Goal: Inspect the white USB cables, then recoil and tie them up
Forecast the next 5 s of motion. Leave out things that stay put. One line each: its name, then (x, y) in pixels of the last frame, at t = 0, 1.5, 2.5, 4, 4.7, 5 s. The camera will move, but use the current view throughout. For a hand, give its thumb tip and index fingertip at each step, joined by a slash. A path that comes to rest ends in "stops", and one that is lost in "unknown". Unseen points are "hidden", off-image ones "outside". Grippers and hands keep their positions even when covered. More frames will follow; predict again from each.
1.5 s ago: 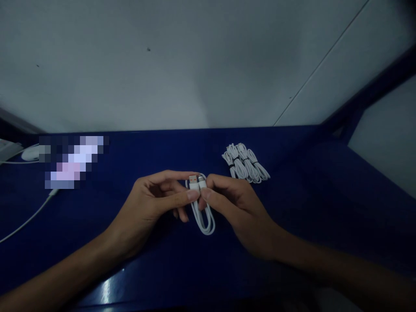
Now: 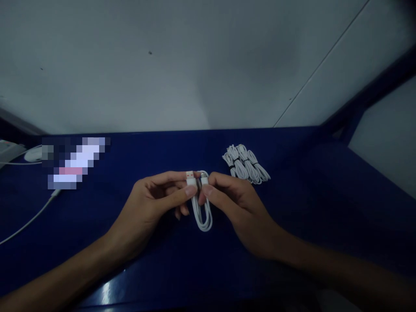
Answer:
loosely coiled white USB cable: (201, 200) (197, 212) (199, 202) stops
left hand: (197, 189)/(199, 178) (197, 195)/(199, 194) (196, 187)/(199, 187) stops
right hand: (200, 186)/(202, 208) (187, 208)/(201, 217) (196, 186)/(200, 202) (193, 191)/(200, 207) stops

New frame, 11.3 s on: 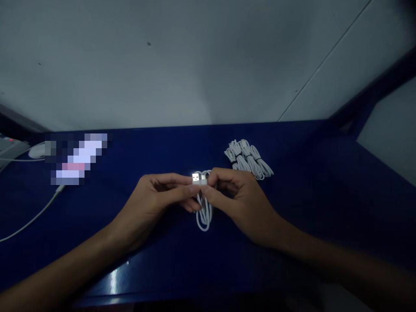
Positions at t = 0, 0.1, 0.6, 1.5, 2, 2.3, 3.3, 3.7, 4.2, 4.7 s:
loosely coiled white USB cable: (204, 200) (204, 201) (202, 200) (198, 188) (203, 192) (203, 193) (198, 174) (194, 169) (190, 173) (192, 176)
left hand: (201, 188)/(204, 183) (201, 188)/(204, 183) (199, 186)/(201, 183) (190, 170)/(205, 175) (196, 176)/(205, 178) (197, 176)/(206, 177) (180, 163)/(191, 153) (168, 162)/(179, 150) (175, 166)/(196, 158) (190, 173)/(203, 162)
right hand: (199, 191)/(207, 203) (198, 189)/(207, 203) (195, 187)/(203, 202) (203, 174)/(189, 190) (205, 173)/(204, 199) (204, 174)/(204, 202) (214, 161)/(211, 177) (202, 172)/(212, 173) (196, 175)/(188, 162) (203, 167)/(191, 170)

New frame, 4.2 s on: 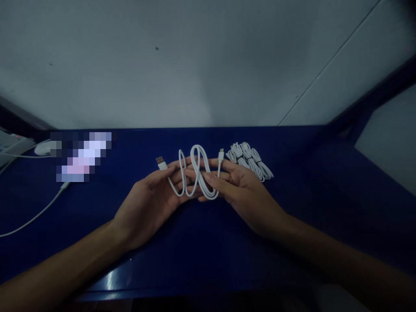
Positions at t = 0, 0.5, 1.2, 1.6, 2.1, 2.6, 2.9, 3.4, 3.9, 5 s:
loosely coiled white USB cable: (195, 172) (197, 176) (196, 171) (201, 166) (204, 166) stops
left hand: (181, 166)/(201, 158) (195, 172)/(207, 162) (191, 170)/(198, 165) (190, 166)/(197, 159) (191, 168)/(200, 155) (189, 170)/(202, 156) (188, 171)/(202, 155) (185, 170)/(202, 157) (184, 169)/(201, 157) (186, 176)/(198, 157)
right hand: (201, 174)/(193, 162) (207, 167)/(196, 169) (220, 157)/(207, 164) (220, 160)/(211, 157) (229, 165)/(215, 159) (232, 161)/(217, 158) (234, 160)/(217, 158) stops

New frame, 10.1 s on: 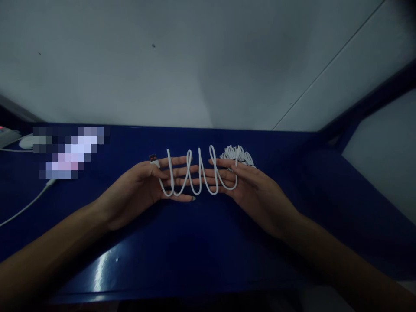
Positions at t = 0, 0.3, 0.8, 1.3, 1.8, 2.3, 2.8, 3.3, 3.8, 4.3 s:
left hand: (174, 169)/(193, 160) (172, 170)/(192, 160) (175, 158)/(194, 161) (183, 172)/(193, 161) (185, 176)/(191, 161) (180, 172)/(196, 164) (173, 166)/(194, 160) (172, 166)/(184, 149) (170, 163)/(179, 145) (168, 163)/(178, 145)

